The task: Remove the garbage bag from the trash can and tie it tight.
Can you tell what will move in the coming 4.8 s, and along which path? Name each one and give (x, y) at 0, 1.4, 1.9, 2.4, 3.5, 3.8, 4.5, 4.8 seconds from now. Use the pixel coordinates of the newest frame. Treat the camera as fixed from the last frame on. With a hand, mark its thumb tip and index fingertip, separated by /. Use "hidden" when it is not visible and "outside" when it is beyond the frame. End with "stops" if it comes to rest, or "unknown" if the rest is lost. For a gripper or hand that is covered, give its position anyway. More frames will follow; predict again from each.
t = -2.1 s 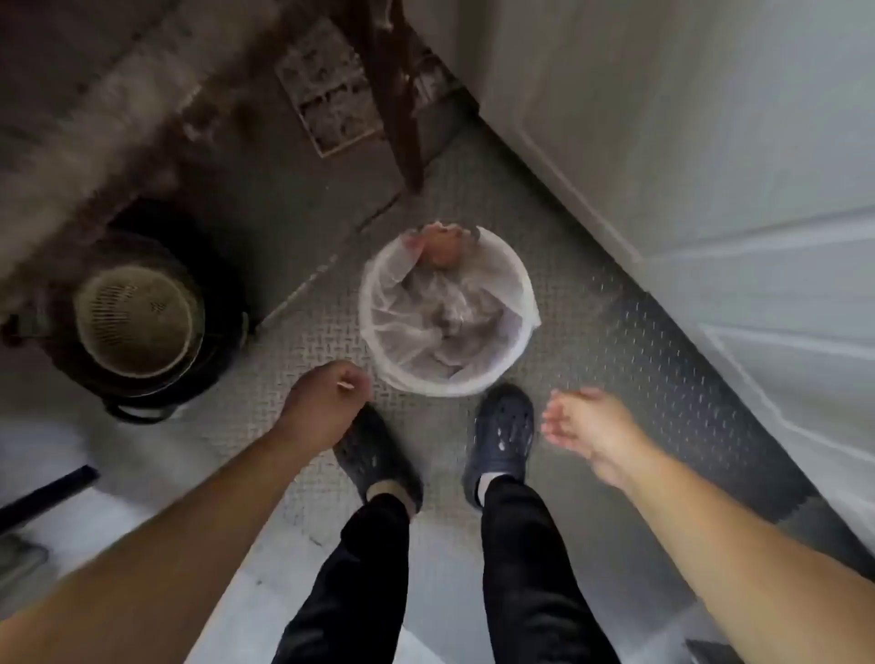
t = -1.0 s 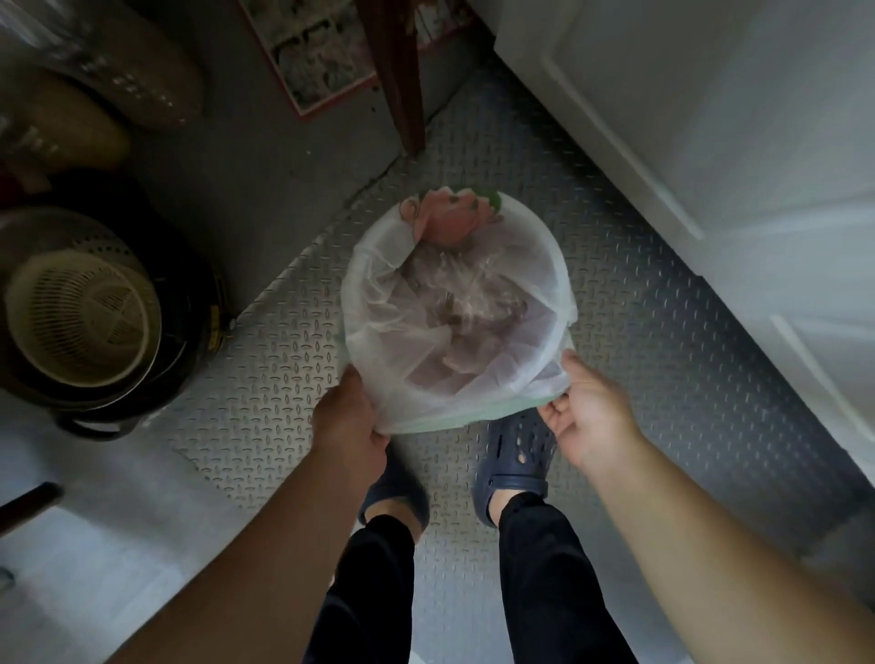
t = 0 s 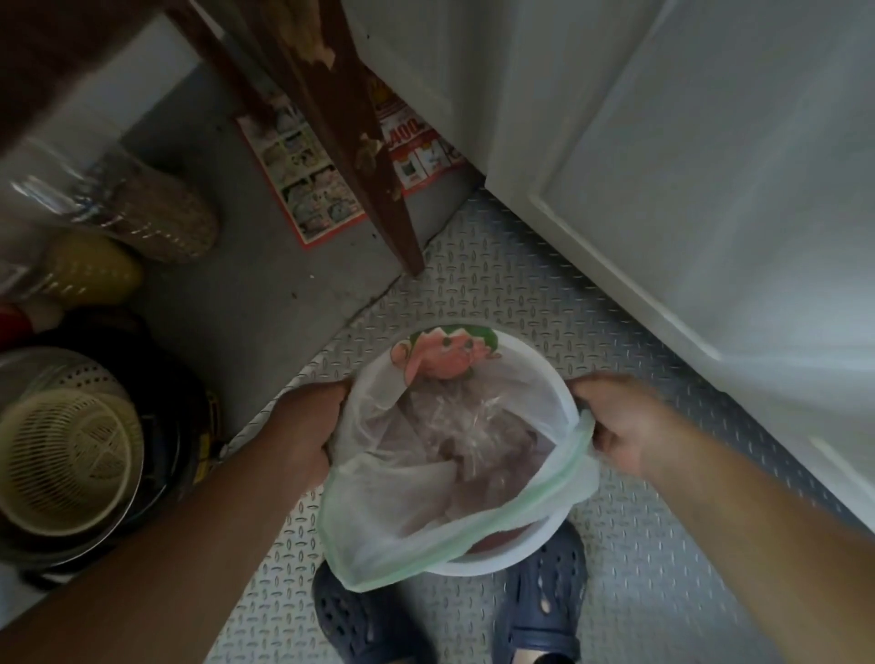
white and green plastic garbage bag: (454, 449) hidden (463, 415) (464, 448) (455, 460) (466, 426) (477, 455) (469, 455)

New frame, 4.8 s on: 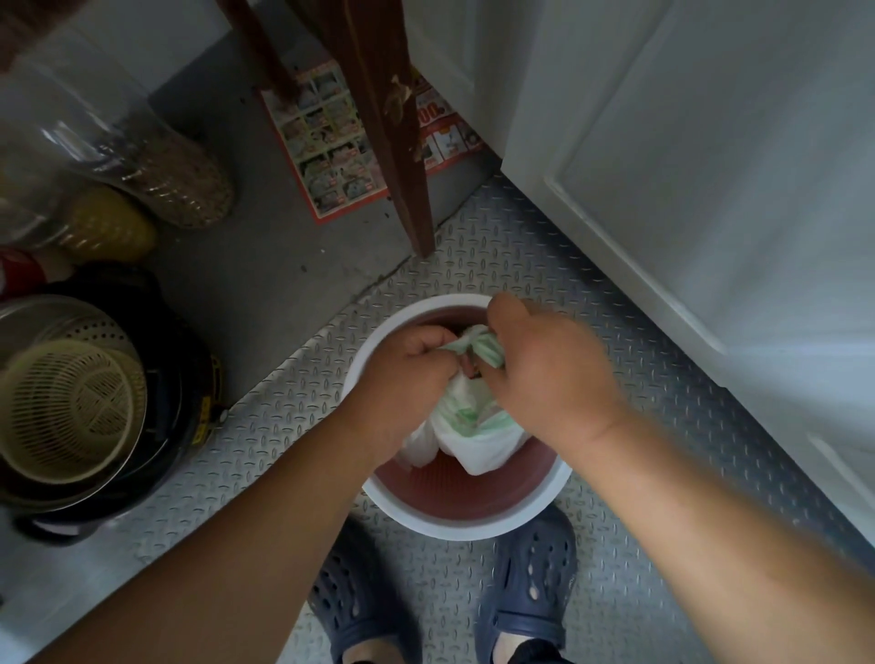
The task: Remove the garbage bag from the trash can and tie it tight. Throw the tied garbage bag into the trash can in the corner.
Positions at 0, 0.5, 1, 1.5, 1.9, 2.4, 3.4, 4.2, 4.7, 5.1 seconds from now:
white and green plastic garbage bag: (472, 411) (451, 407) (457, 416) (442, 425) (441, 425) outside hidden hidden hidden hidden
left hand: (454, 368)/(474, 373) (432, 314)/(454, 326) (352, 364)/(367, 401) (424, 349)/(440, 366) (397, 479)/(396, 473) unknown
right hand: (475, 360)/(497, 338) (462, 359)/(492, 356) (546, 441)/(576, 471) (430, 400)/(436, 354) (463, 403)/(464, 383) outside/(556, 633) unknown

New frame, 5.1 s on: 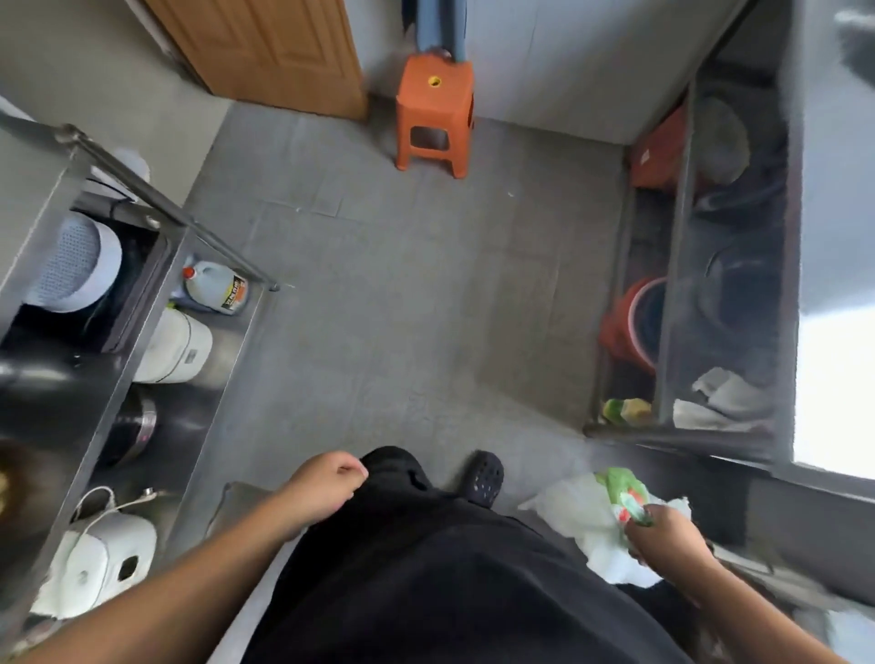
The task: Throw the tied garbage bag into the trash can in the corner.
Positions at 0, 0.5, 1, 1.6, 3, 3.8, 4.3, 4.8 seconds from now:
white and green plastic garbage bag: (602, 520) (527, 320) (494, 172) (400, 51) (180, 201) (172, 227) stops
left hand: (359, 474)/(368, 483) (307, 374)/(305, 388) (272, 196)/(277, 205) (253, 115)/(261, 115) (202, 172)/(208, 173) (191, 187)/(201, 191) (197, 163)/(207, 163) (168, 84)/(181, 81)
right hand: (636, 537)/(639, 554) (562, 300)/(564, 309) (508, 123)/(508, 127) outside (144, 165)/(145, 172) (158, 186)/(148, 190) (161, 136)/(166, 140) (130, 2)/outside

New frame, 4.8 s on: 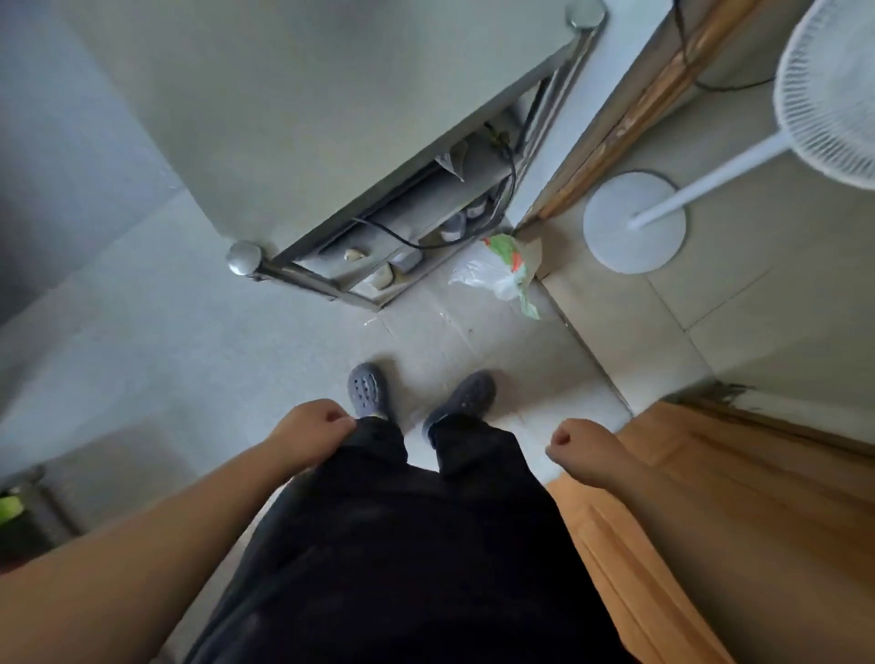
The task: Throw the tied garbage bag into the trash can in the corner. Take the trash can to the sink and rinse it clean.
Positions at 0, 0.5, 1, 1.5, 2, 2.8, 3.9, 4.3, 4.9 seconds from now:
left hand: (346, 422)/(343, 439) (182, 567)/(193, 573) outside outside outside outside outside outside outside
right hand: (558, 455)/(573, 452) (453, 442)/(458, 450) (155, 433)/(177, 440) (50, 266)/(13, 260) outside outside outside outside outside

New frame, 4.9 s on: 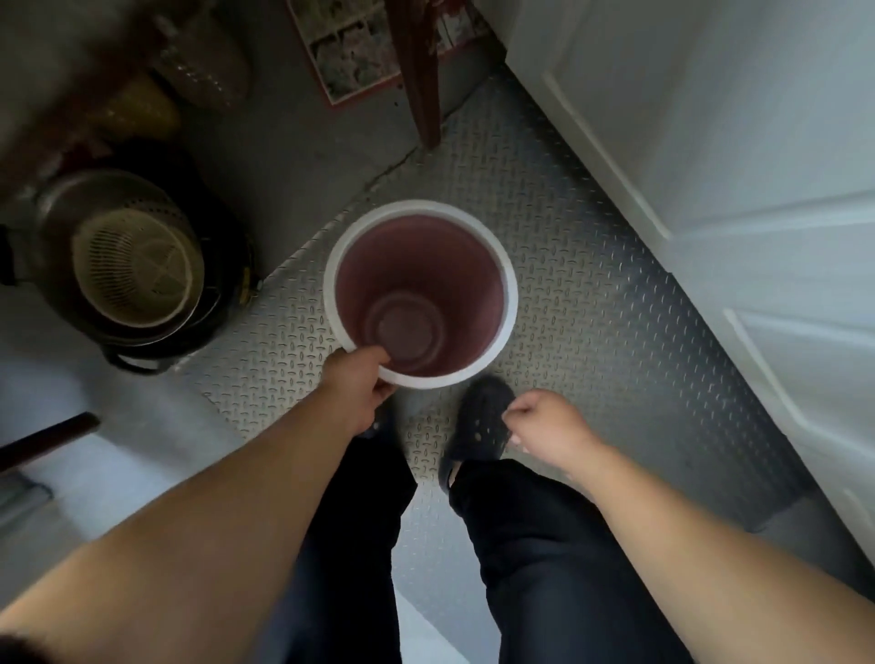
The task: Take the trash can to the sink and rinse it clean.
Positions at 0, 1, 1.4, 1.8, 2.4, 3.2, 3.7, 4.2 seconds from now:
pink trash can with white rim: (420, 294) outside outside outside outside outside outside hidden
left hand: (388, 359)/(385, 344) outside outside outside outside outside outside unknown
right hand: (507, 415)/(503, 424) outside outside outside outside outside outside outside

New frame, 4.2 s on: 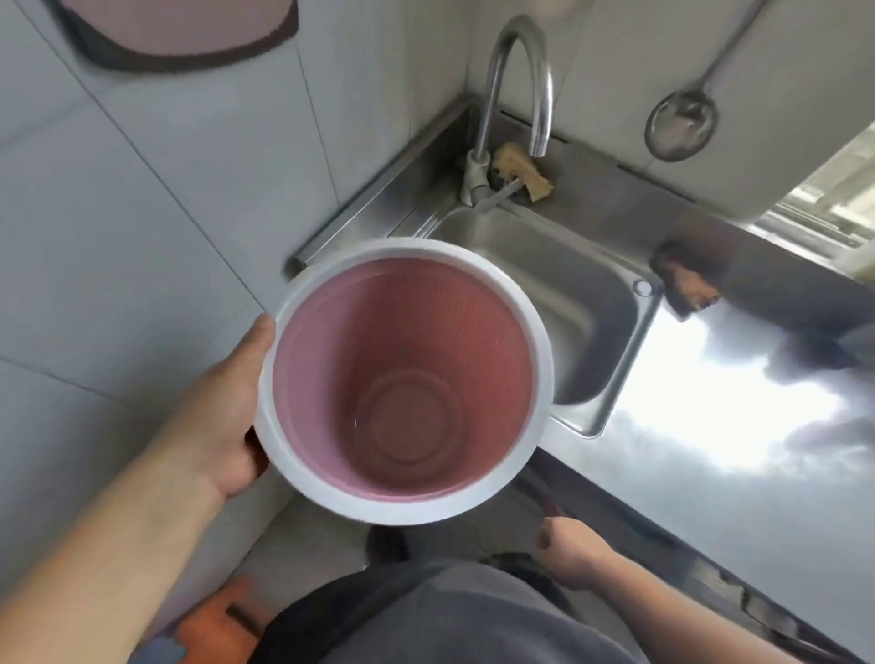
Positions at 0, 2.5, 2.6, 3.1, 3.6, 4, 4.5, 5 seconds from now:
pink trash can with white rim: (403, 381) (497, 262) (497, 265) (498, 270) (499, 269) (498, 274) (497, 283) (498, 284)
left hand: (269, 320)/(313, 335) (441, 213)/(449, 246) (440, 214)/(442, 250) (441, 215)/(447, 253) (442, 213)/(444, 243) (439, 217)/(448, 247) (431, 226)/(432, 251) (432, 226)/(433, 251)
right hand: (547, 553)/(559, 559) (522, 219)/(514, 197) (523, 225)/(510, 199) (547, 227)/(539, 212) (563, 362)/(557, 369) (561, 359)/(558, 365) (559, 361)/(557, 372) (558, 350)/(566, 351)

